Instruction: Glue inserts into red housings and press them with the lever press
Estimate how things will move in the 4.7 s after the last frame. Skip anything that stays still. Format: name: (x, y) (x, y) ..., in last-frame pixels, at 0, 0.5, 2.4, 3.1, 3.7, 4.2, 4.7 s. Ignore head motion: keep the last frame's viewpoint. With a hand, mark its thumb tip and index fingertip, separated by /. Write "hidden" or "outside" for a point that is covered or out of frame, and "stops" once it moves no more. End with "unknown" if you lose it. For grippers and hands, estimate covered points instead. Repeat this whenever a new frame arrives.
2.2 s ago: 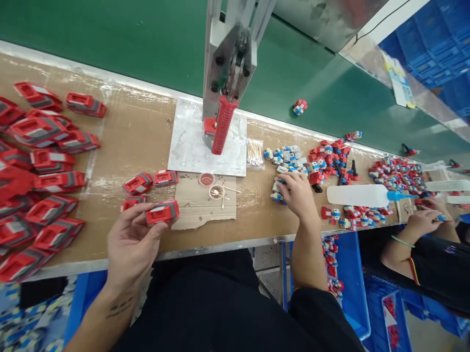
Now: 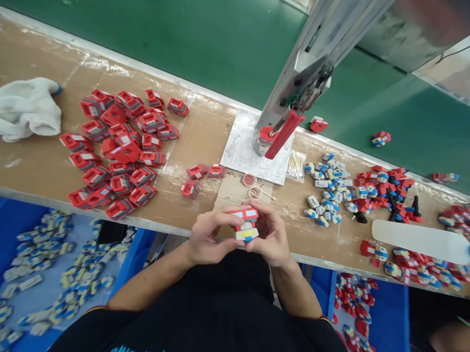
red press lever handle: (283, 135) hidden (316, 145) (281, 134) stops
red plastic housing: (245, 215) (188, 169) (267, 127) (268, 134) stops
white, blue and yellow insert: (247, 234) (189, 183) hidden hidden hidden hidden hidden
red plastic housing: (178, 107) (178, 107) (178, 107) (178, 107) (198, 122) (220, 203) (231, 216)
cotton swab: (267, 195) (267, 195) (267, 195) (267, 195) (259, 194) (256, 197) (246, 217)
left hand: (244, 244)/(241, 220) (178, 181)/(184, 160) (268, 142)/(266, 134) (262, 148)/(266, 140) (205, 119)/(202, 114) (226, 212)/(222, 188) (237, 223)/(237, 209)

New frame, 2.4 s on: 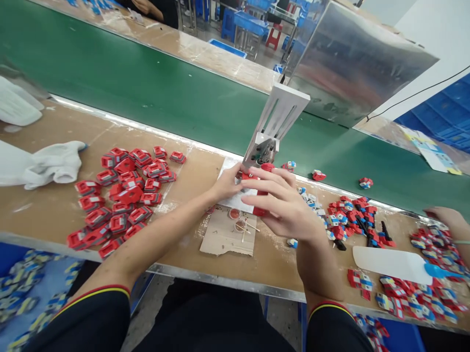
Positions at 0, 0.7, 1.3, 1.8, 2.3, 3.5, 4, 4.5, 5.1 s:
red press lever handle: (263, 191) (254, 178) stops
red plastic housing: (178, 157) (178, 157) (193, 168) (207, 237) (217, 248) (212, 242) (217, 242) (216, 243) (206, 239)
cotton swab: (252, 227) (252, 227) (244, 227) (242, 230) (230, 248) (246, 227) (234, 245) (235, 245) (253, 228)
left hand: (249, 182)/(247, 176) (245, 186)/(247, 180) (199, 167)/(197, 164) (213, 245)/(210, 222) (223, 255)/(222, 241) (218, 246)/(218, 234) (224, 247)/(223, 237) (223, 248)/(221, 237) (212, 243)/(211, 227)
right hand: (263, 198)/(250, 197) (252, 189)/(261, 200) (238, 228)/(236, 229) (237, 230)/(236, 231) (235, 246)/(236, 244) (243, 227)/(238, 227) (234, 243)/(232, 241) (235, 241)/(230, 240) (281, 228)/(282, 219)

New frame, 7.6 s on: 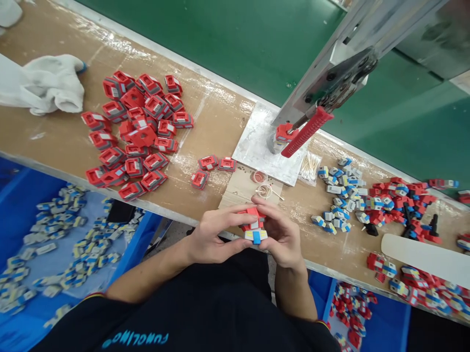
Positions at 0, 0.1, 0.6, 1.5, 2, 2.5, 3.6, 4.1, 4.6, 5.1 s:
red press lever handle: (305, 133) (305, 133) (305, 133) (372, 135) hidden hidden (344, 143) (342, 143) (305, 135) (307, 131)
red plastic housing: (285, 133) (285, 133) (285, 133) (285, 133) (290, 132) (328, 124) (372, 153) stops
white, blue and yellow insert: hidden hidden hidden hidden hidden (335, 123) (384, 152) stops
red plastic housing: (251, 218) (250, 219) (248, 212) (158, 178) (188, 168) (227, 135) (287, 131) stops
white, blue and yellow insert: (256, 236) (256, 238) (251, 229) (176, 190) (197, 188) hidden hidden hidden hidden hidden
left hand: (252, 244)/(262, 219) (252, 244)/(264, 221) (248, 239)/(255, 219) (185, 195)/(170, 168) (203, 194)/(198, 163) (238, 157)/(229, 126) (285, 143)/(294, 127) (282, 141)/(293, 128) (278, 141)/(292, 125) (229, 170)/(235, 166)
right hand: (258, 248)/(255, 208) (257, 250)/(257, 210) (253, 241)/(256, 217) (419, 216)/(377, 131) (285, 140)/(297, 131) (324, 125)/(329, 118) (351, 137)/(353, 137) (343, 150)/(347, 148) (289, 150)/(303, 159) (255, 193)/(250, 187)

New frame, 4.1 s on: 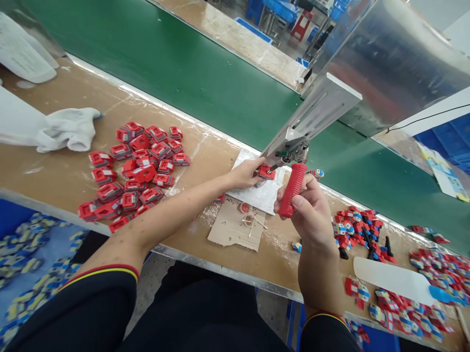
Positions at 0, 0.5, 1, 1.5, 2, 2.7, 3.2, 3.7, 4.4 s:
red press lever handle: (292, 190) (276, 178) stops
red plastic housing: (220, 198) (220, 198) (220, 198) (224, 227) (229, 232) stops
cotton swab: (260, 223) (260, 223) (257, 223) (254, 224) (254, 238) (243, 237) (257, 222) (247, 238) (244, 236)
left hand: (262, 179)/(269, 169) (259, 178)/(269, 167) (219, 202)/(224, 199) (227, 238)/(224, 220) (233, 244)/(230, 231) (232, 242)/(229, 230) (228, 237)/(226, 228) (234, 242)/(230, 229) (233, 242)/(230, 229)
right hand: (292, 195)/(300, 190) (267, 188)/(278, 194) (242, 223)/(237, 217) (254, 222)/(251, 226) (252, 236)/(255, 227) (247, 236)/(247, 231) (260, 221)/(256, 221) (257, 236)/(259, 234) (250, 233)/(248, 234)

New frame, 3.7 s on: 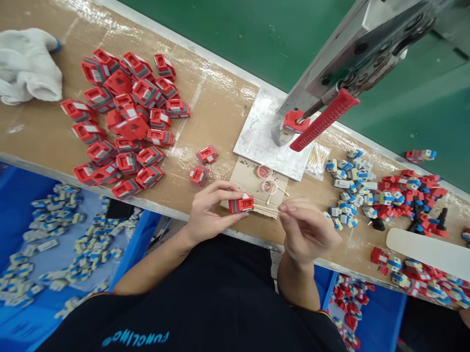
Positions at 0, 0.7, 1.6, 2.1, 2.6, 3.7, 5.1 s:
red plastic housing: (241, 203) (240, 204) (240, 203) (234, 197) (261, 207) (245, 215) (174, 192)
white, blue and yellow insert: hidden hidden hidden hidden (344, 220) (254, 219) (198, 195)
cotton swab: (266, 208) (263, 206) (273, 203) (283, 190) stops
left hand: (250, 212)/(244, 197) (249, 212)/(244, 198) (247, 211)/(244, 198) (230, 204)/(223, 188) (244, 212)/(245, 193) (267, 238)/(257, 195) (202, 213)/(202, 172)
right hand: (281, 210)/(286, 209) (271, 205)/(270, 208) (290, 203)/(293, 205) (354, 204)/(355, 196) (338, 224)/(344, 213) (250, 219)/(257, 209) (303, 190)/(300, 173)

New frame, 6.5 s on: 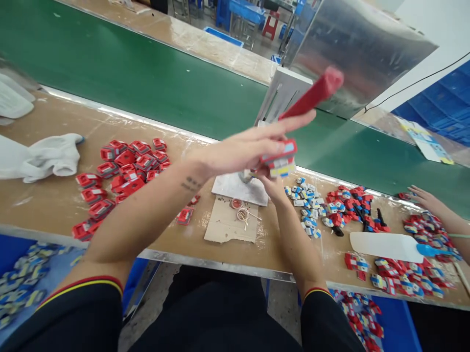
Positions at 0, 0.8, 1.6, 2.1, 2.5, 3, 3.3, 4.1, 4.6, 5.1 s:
red press lever handle: (312, 96) (298, 71) (311, 67) (276, 164) (261, 173) (254, 168) stops
red plastic housing: hidden (313, 192) (298, 173) stops
white, blue and yellow insert: hidden (307, 201) (303, 170) stops
red plastic housing: (279, 154) (200, 168) (243, 163) (247, 165) (250, 167) (245, 169) stops
white, blue and yellow insert: (282, 169) (198, 179) hidden hidden hidden hidden hidden hidden hidden hidden
red plastic housing: (185, 215) (185, 215) (185, 215) (185, 215) (185, 215) (185, 215) (181, 214) (225, 231) (224, 231) (220, 231)
cotton swab: (254, 216) (254, 216) (254, 216) (254, 216) (254, 216) (254, 216) (254, 216) (245, 235) (237, 236) (237, 228)
left hand: (282, 150)/(309, 128) (198, 173)/(198, 166) (244, 172)/(245, 159) unknown
right hand: (254, 171)/(254, 168) (304, 190)/(290, 178) (325, 77)/(341, 34) (269, 172)/(263, 167) (259, 179)/(275, 176) (247, 178)/(260, 187) (249, 214)/(253, 212) (253, 230)/(256, 230) (238, 231)/(239, 232) (246, 230)/(244, 225)

